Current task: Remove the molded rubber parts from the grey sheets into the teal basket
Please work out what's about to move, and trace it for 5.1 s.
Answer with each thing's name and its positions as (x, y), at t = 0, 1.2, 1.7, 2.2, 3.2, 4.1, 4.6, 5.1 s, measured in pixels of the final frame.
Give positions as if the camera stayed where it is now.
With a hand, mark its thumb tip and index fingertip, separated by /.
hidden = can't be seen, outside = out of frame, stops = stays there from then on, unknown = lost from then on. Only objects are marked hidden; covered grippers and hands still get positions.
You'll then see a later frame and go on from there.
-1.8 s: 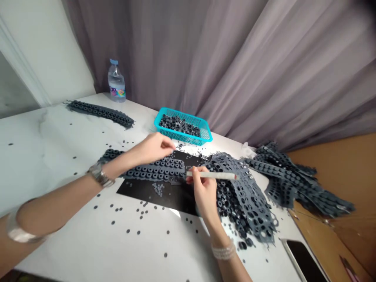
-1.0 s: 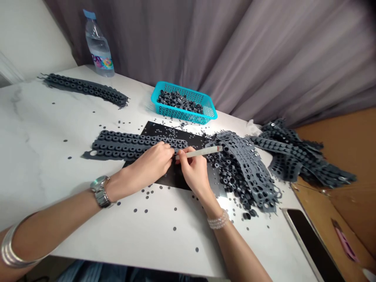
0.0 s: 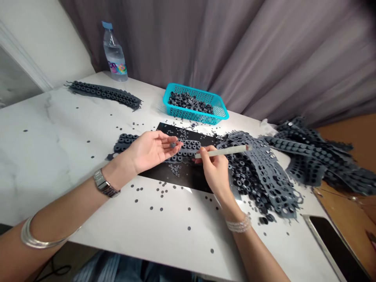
white pen-shaped tool: (222, 151) (206, 151) (222, 150) (228, 155) (206, 153) (219, 151) (219, 151) (208, 152)
grey rubber sheet with molded rings: (157, 149) (160, 148) (161, 150) (161, 150) (160, 147) (165, 153) (165, 153) (164, 148)
small black rubber rings: (173, 145) hidden (164, 148) (166, 146) hidden (163, 143) hidden hidden
left hand: (170, 136)/(172, 136) (183, 150)/(183, 155) (173, 136)/(171, 137) (170, 136)/(172, 136) (176, 156)/(175, 159) (170, 138)/(169, 136) (200, 85)/(199, 84) (176, 163)/(180, 164)
right hand: (201, 146)/(197, 157) (189, 151)/(187, 161) (202, 148)/(200, 159) (203, 148)/(198, 157) (186, 151)/(185, 161) (199, 148)/(196, 157) (199, 149)/(197, 159) (188, 151)/(186, 163)

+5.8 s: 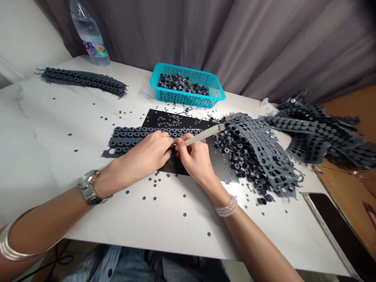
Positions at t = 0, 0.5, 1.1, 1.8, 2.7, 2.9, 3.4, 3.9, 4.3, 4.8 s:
white pen-shaped tool: (201, 136) (197, 135) (221, 134) (203, 136) (194, 136) (201, 135) (212, 141) (209, 139) (203, 140) (200, 140)
grey rubber sheet with molded rings: (156, 138) (162, 139) (161, 142) (161, 142) (162, 138) (162, 142) (162, 142) (162, 142) (170, 142) (170, 143)
small black rubber rings: hidden hidden (160, 124) hidden hidden hidden (147, 134) hidden hidden hidden
left hand: (169, 148)/(172, 150) (166, 137)/(168, 141) (157, 124)/(160, 124) (167, 136)/(173, 133) (168, 144)/(170, 149) (163, 129)/(161, 129) (156, 123)/(155, 122) (166, 136)/(172, 140) (169, 153)/(169, 157) (167, 151)/(167, 158)
right hand: (179, 138)/(179, 150) (178, 141)/(179, 151) (200, 131)/(196, 141) (179, 137)/(178, 147) (175, 140)/(176, 150) (177, 137)/(178, 149) (187, 139)/(186, 146) (186, 139)/(183, 151) (179, 143)/(179, 154) (177, 145)/(179, 154)

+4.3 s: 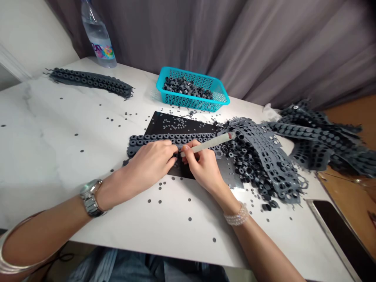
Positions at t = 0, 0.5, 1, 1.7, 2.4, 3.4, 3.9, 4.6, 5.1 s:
white pen-shaped tool: (209, 143) (205, 144) (209, 144) (213, 143) (224, 143) (319, 151) (244, 137) (202, 145) (199, 148)
left hand: (174, 155)/(173, 159) (172, 154)/(172, 161) (172, 156)/(172, 159) (169, 131)/(166, 131) (171, 129)/(170, 131) (188, 35)/(188, 51) (191, 117)/(190, 118) (169, 160)/(172, 161) (167, 157)/(165, 166)
right hand: (184, 145)/(184, 157) (182, 148)/(184, 157) (185, 145)/(184, 158) (190, 142)/(186, 155) (198, 139)/(195, 153) (285, 126)/(265, 131) (218, 130)/(211, 141) (179, 147)/(179, 162) (177, 150)/(176, 161)

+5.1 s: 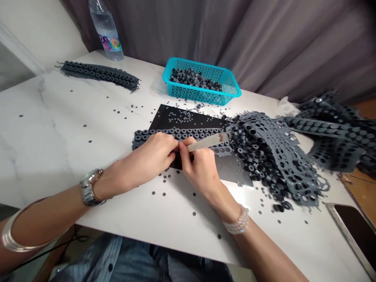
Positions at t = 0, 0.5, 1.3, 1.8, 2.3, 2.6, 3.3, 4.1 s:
white pen-shaped tool: (206, 142) (214, 140) (311, 137) (228, 141) (239, 141) (220, 138) (210, 142) (236, 137)
grey rubber sheet with molded rings: (181, 140) (183, 144) (189, 146) (184, 144) (184, 142) (185, 138) (184, 138) (180, 143)
left hand: (172, 151)/(170, 159) (173, 133)/(172, 131) (211, 127)/(217, 125) unknown
right hand: (182, 144)/(181, 154) (189, 141)/(188, 151) (271, 117)/(253, 126) (221, 131)/(215, 135) (223, 125)/(215, 119) (193, 136)/(186, 143) (187, 143)/(183, 157) (205, 133)/(195, 142)

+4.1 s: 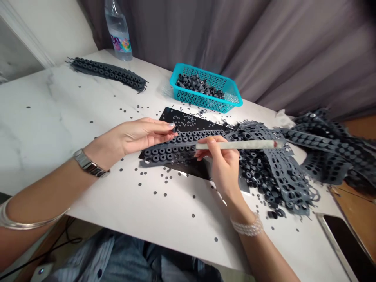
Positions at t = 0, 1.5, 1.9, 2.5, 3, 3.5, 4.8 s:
white pen-shaped tool: (238, 145) (205, 152) (202, 154) (225, 149) (208, 153) (199, 154) (199, 154)
small black rubber rings: (175, 129) hidden hidden (145, 131) (144, 132) hidden hidden
left hand: (175, 130)/(174, 130) (171, 158)/(173, 155) (168, 152)/(169, 159) (165, 121)/(163, 122) (165, 121)/(158, 127) (164, 159)/(167, 160) (163, 157)/(165, 162)
right hand: (209, 139)/(199, 147) (182, 149)/(176, 159) (179, 152)/(177, 162) (197, 142)/(187, 150) (182, 149)/(175, 159) (176, 151)/(169, 159) (174, 152)/(169, 161)

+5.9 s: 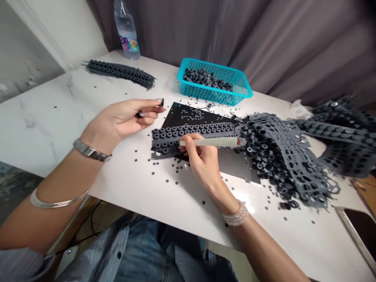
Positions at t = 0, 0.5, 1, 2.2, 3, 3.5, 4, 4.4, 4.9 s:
white pen-shaped tool: (213, 142) (223, 140) (206, 143) (194, 141) (239, 132) (246, 134) (288, 133) (277, 127) (250, 132)
grey rubber sheet with molded rings: (195, 135) (195, 135) (195, 135) (196, 135) (195, 134) (195, 134) (198, 138) (168, 128) (172, 125)
small black rubber rings: (139, 114) (153, 119) hidden hidden (140, 136) hidden hidden hidden hidden
left hand: (161, 105)/(158, 104) (164, 108)/(165, 104) (165, 124)/(175, 120) (160, 144)/(161, 145) (152, 125)/(154, 121) (242, 33)/(227, 38) (160, 137)/(154, 134) (136, 113)/(142, 109) (210, 138)/(216, 138)
right hand: (186, 137)/(179, 144) (194, 131)/(185, 136) (180, 139)/(174, 148) (173, 142)/(169, 150) (212, 124)/(204, 131) (225, 121)/(215, 127) (268, 117)/(255, 117) (255, 119)/(246, 122) (231, 130)/(222, 141)

